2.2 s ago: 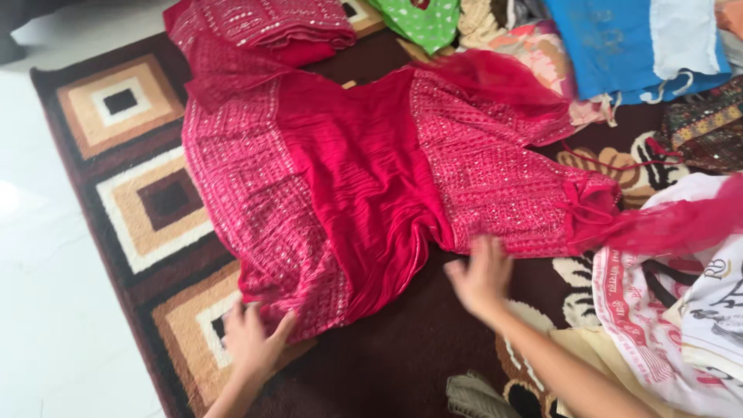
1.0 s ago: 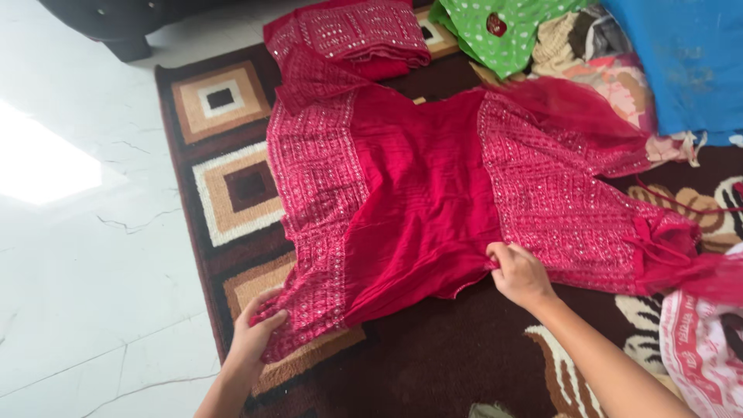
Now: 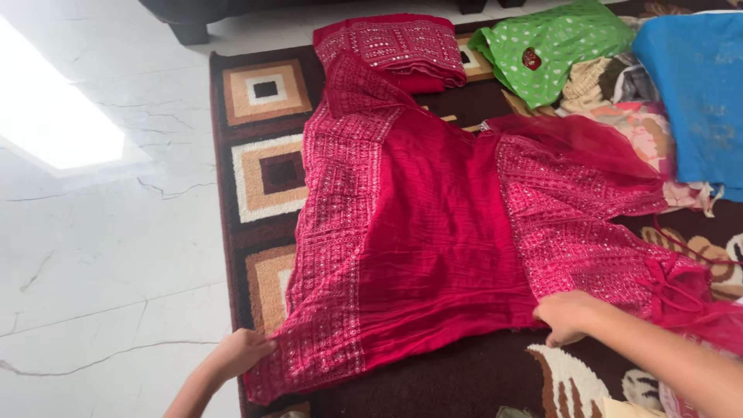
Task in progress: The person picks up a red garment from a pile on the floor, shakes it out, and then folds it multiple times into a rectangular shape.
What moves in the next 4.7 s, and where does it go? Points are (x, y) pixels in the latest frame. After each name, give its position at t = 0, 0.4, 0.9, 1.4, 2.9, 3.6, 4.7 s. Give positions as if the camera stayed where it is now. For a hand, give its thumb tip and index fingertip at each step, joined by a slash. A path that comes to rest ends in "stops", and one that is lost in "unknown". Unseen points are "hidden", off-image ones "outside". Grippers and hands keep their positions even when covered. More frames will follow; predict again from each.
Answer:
red embroidered dress with sheer sleeves: (462, 226) (461, 228) (455, 216) (447, 213) (440, 214) (444, 228) (446, 234)
left hand: (277, 343)/(262, 357) (327, 336)/(316, 297) (339, 313)/(326, 289) (330, 275)/(313, 263) (270, 340)/(279, 309) (294, 382)/(272, 332) (257, 358)/(277, 369)
right hand: (549, 342)/(539, 317) (399, 272)/(411, 261) (369, 226)/(368, 214) (335, 266)/(327, 233) (326, 184)/(319, 177) (355, 413)/(338, 400) (350, 358)/(325, 337)

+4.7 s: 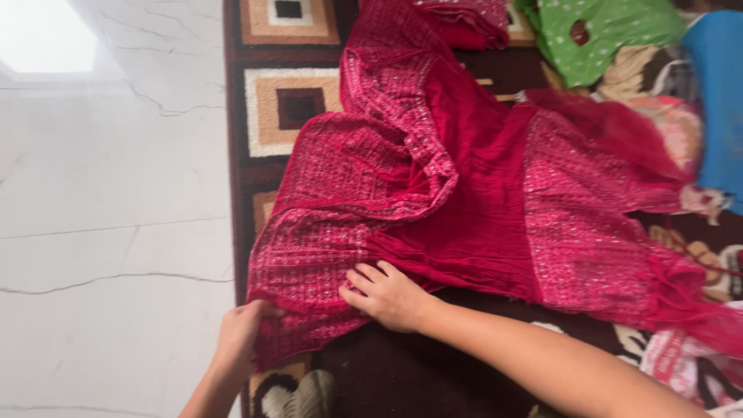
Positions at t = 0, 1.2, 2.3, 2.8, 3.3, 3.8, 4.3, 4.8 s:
red embroidered dress with sheer sleeves: (482, 203) (489, 195) (489, 202) (476, 239) (482, 245) (487, 230) (482, 208) (498, 198)
left hand: (264, 297)/(281, 311) (261, 296)/(275, 313) (226, 309)/(248, 296) (245, 356)/(243, 349) (273, 325)/(240, 313) (243, 353)/(241, 335) (328, 142)/(322, 116) (329, 140)/(321, 117)
right hand: (365, 311)/(343, 286) (391, 331)/(382, 305) (563, 288)/(552, 276) (562, 344)/(552, 342) (448, 214)/(446, 190) (381, 142)/(395, 142) (405, 113)/(407, 93) (428, 7)/(434, 6)

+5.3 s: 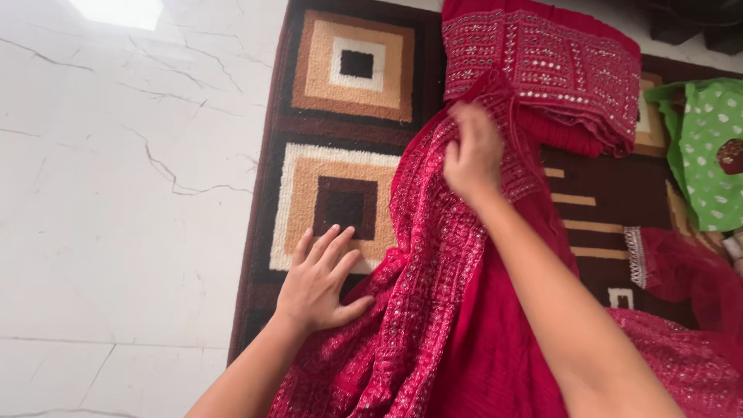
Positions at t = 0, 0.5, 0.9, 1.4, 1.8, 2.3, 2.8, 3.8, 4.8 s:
red embroidered dress with sheer sleeves: (534, 366) (531, 397) (522, 417) (522, 409) (521, 398) (517, 386) outside outside (484, 366)
left hand: (373, 302)/(351, 252) (367, 302)/(353, 257) (375, 289)/(371, 278) (316, 288)/(323, 269) (312, 289)/(318, 256) (338, 301)/(319, 296) (334, 300)/(323, 291) (304, 333)/(272, 305) unknown
right hand: (455, 145)/(458, 115) (444, 223)/(438, 221) (435, 236)/(446, 198) (436, 221)/(434, 209) (408, 187)/(413, 181) (372, 200)/(388, 198) (360, 280)/(339, 255) (399, 322)/(404, 303) outside

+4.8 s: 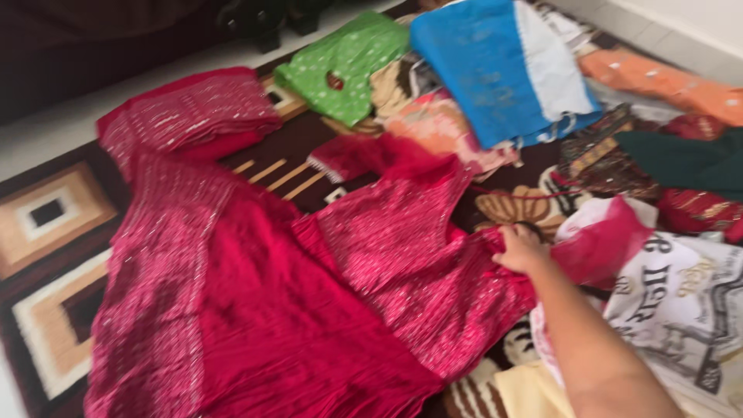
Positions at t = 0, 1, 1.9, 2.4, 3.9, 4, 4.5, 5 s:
red embroidered dress with sheer sleeves: (308, 296) (330, 291) (326, 291) (323, 283) (322, 268) stops
right hand: (495, 253)/(505, 222) (523, 240)/(536, 228) (381, 320)/(373, 329) (460, 263)/(457, 267) (447, 172)/(461, 154) (450, 168)/(458, 154) (449, 128)/(458, 130) (451, 144)/(467, 129)

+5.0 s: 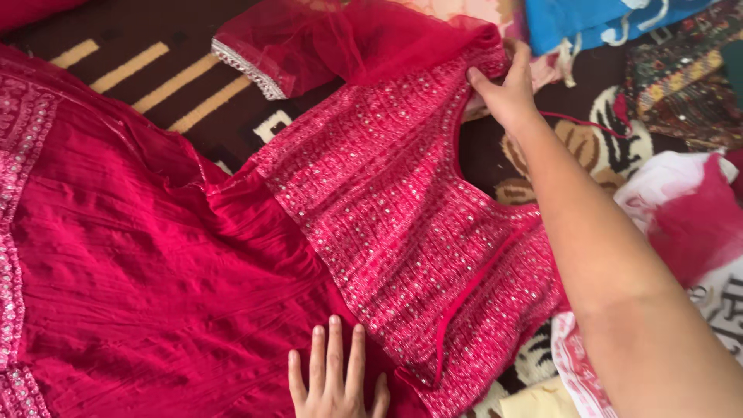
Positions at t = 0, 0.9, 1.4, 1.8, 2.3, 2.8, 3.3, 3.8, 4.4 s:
red embroidered dress with sheer sleeves: (255, 267) (275, 297) (286, 305) (296, 303) (312, 331) (295, 307) (280, 244) (287, 259) (262, 310)
left hand: (381, 375)/(355, 326) outside/(430, 374) outside/(460, 408) outside/(452, 412) (366, 417)/(359, 390) (437, 282)/(429, 233) (425, 271)/(410, 225) (417, 269)/(398, 225) (342, 378)/(325, 321)
right hand: (475, 72)/(507, 45) (612, 298)/(633, 300) (594, 254)/(590, 254) (589, 257)/(606, 249) (568, 287)/(588, 258) (589, 207)/(608, 176) (576, 157)/(592, 126) (480, 182)/(482, 192) (446, 347)/(458, 290)

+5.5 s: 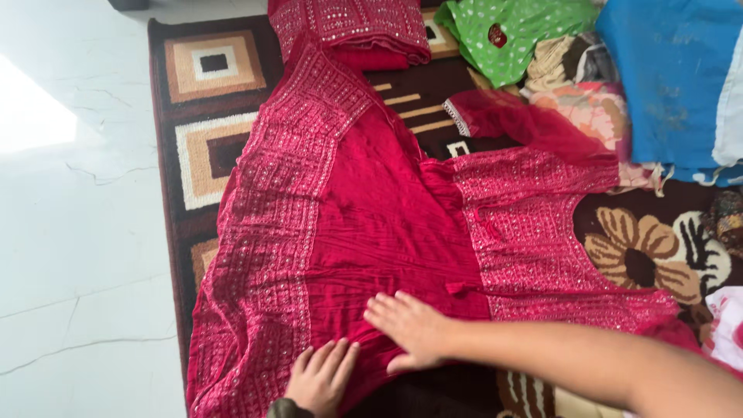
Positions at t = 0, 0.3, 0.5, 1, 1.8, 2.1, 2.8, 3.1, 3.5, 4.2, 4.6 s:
red embroidered dress with sheer sleeves: (424, 238) (424, 238) (424, 238) (427, 227) (423, 238) (423, 234) (425, 237) (422, 234) (418, 228) (418, 224) (418, 216)
left hand: (343, 378)/(349, 342) (343, 383)/(337, 332) (334, 387)/(348, 330) (263, 344)/(273, 324) (224, 308)/(209, 308) (230, 322)/(218, 294) (322, 388)/(317, 321) (300, 359)/(314, 319) (270, 332)/(274, 309) (277, 321)/(287, 274) (208, 260)/(224, 245)
right hand: (393, 371)/(370, 311) (405, 360)/(381, 319) (399, 352)/(384, 311) (473, 310)/(450, 295) (425, 335)/(416, 311) (434, 353)/(413, 312) (432, 335)/(433, 312) (436, 330)/(429, 309) (448, 303)/(435, 289) (450, 304)/(454, 292) (474, 282)/(478, 279)

